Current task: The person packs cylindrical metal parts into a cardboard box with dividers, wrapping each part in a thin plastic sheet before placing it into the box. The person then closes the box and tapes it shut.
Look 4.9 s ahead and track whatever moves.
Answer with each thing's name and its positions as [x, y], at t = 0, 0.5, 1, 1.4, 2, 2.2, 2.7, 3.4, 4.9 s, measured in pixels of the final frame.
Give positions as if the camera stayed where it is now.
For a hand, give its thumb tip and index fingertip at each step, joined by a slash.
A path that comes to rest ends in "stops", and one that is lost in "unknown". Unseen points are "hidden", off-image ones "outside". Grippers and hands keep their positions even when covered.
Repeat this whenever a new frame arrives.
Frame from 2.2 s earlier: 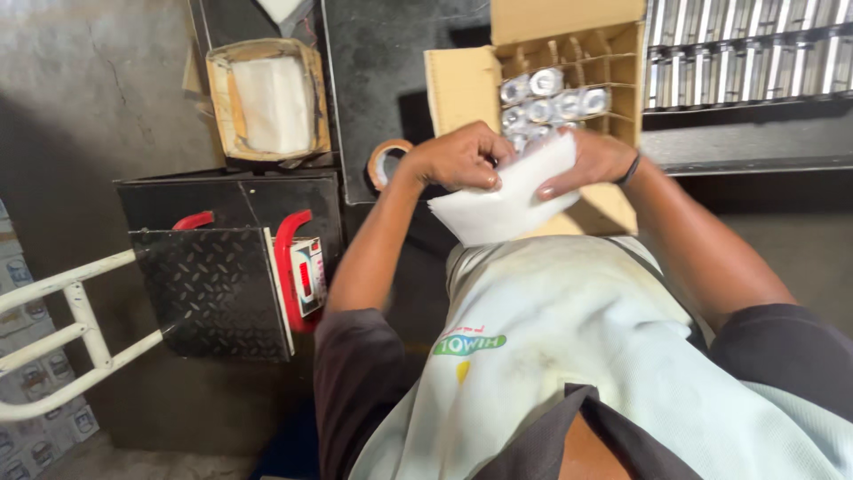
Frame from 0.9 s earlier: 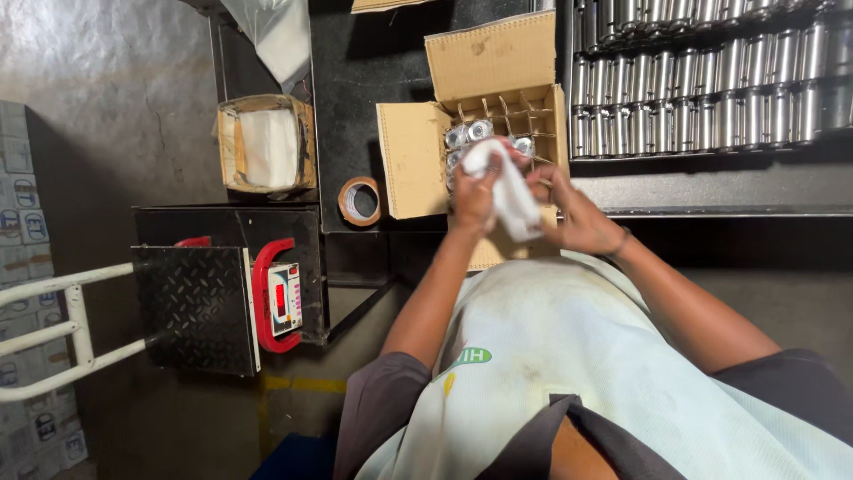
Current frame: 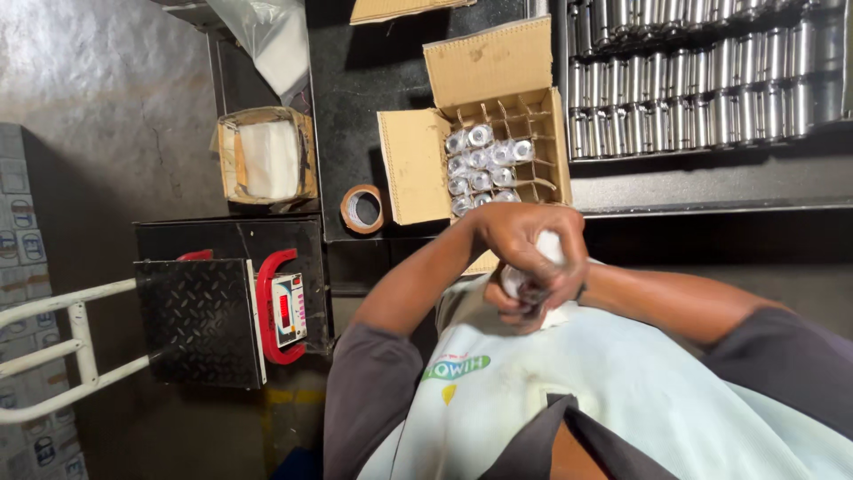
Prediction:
stack of white plastic sheets: [536, 263] [541, 214] [487, 174] [473, 145] [508, 173] [524, 186] [544, 166] [515, 170] [444, 234]
clear plastic sleeve: hidden hidden hidden hidden hidden hidden [582, 203] [549, 173] [457, 111]
steel cylinder: hidden hidden hidden hidden hidden hidden hidden [672, 137] [469, 118]
left hand: [556, 207]/[547, 210] [577, 223]/[581, 224] [450, 115]/[452, 111] [503, 145]/[499, 135] [500, 142]/[518, 137] [535, 166]/[538, 160] [565, 175]/[556, 160] [522, 184]/[516, 160] [449, 212]/[449, 203]
right hand: [504, 274]/[490, 266] [509, 237]/[508, 216] [498, 185]/[497, 180] [499, 170]/[501, 161] [516, 202]/[522, 184] [538, 187]/[548, 170] [592, 189]/[601, 176] [686, 126]/[695, 133] [479, 130]/[485, 102]

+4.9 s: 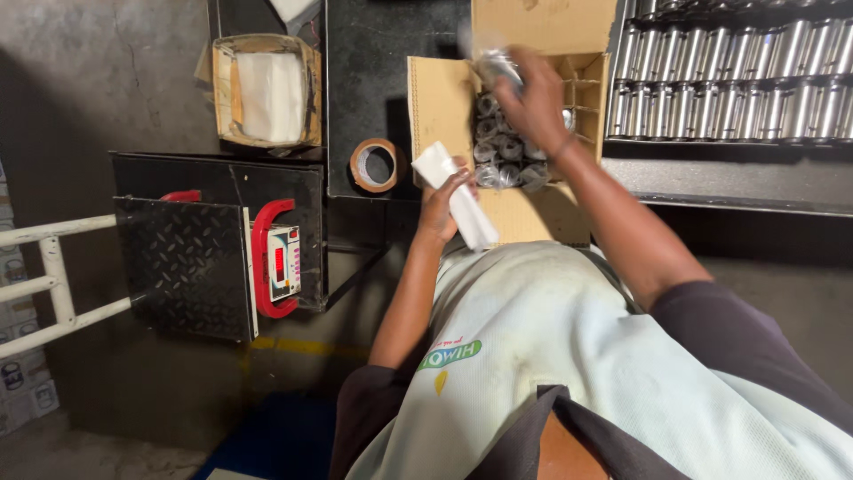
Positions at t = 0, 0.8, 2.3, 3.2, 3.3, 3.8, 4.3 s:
stack of white plastic sheets: [454, 196] [540, 180] [460, 194] [559, 174] [553, 185] [559, 151] [552, 150]
clear plastic sleeve: [490, 61] [486, 84] stops
steel cylinder: [503, 71] [486, 84] stops
clear plastic sleeve: hidden [582, 186] [580, 63] [530, 77] stops
steel cylinder: hidden hidden [592, 91] [530, 75] stops
clear plastic sleeve: hidden hidden hidden [582, 132] [608, 140] [605, 146] [581, 123]
left hand: [462, 174]/[463, 164] [575, 163]/[568, 150] [469, 152]/[466, 152] [561, 141]/[564, 133] [565, 143]/[566, 141] [578, 162]/[569, 152] [577, 150]/[565, 142]
right hand: [509, 86]/[521, 54] [584, 170]/[585, 130] [557, 102]/[582, 77] [602, 143]/[601, 146] [626, 128]/[617, 141] [636, 162]/[657, 119] [709, 141]/[691, 164]

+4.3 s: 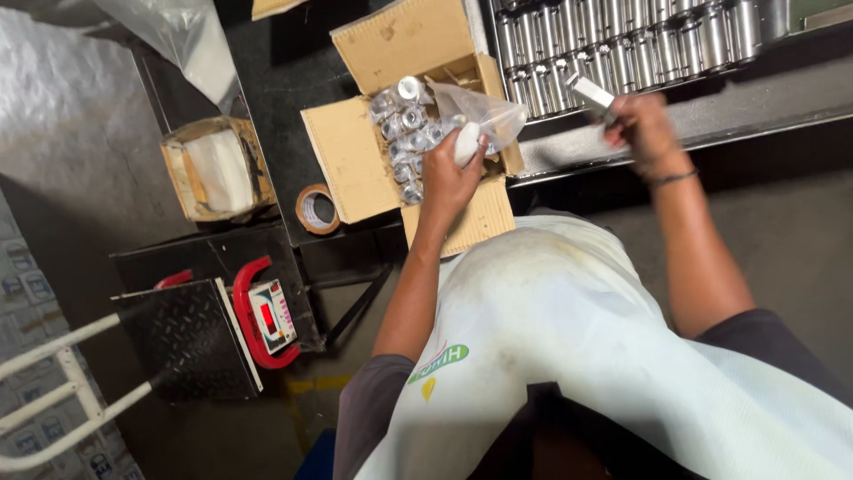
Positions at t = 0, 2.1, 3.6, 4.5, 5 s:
stack of white plastic sheets: [465, 145] [447, 156] [455, 199] [498, 159] [461, 153]
clear plastic sleeve: [482, 113] [472, 127] [474, 144] [462, 148] hidden
steel cylinder: [592, 95] hidden [474, 146] [462, 148] hidden
clear plastic sleeve: hidden hidden hidden [510, 193] [496, 132]
left hand: [486, 139]/[477, 135] [470, 146]/[463, 145] [451, 174]/[463, 166] [521, 158]/[515, 148] [476, 149]/[469, 144]

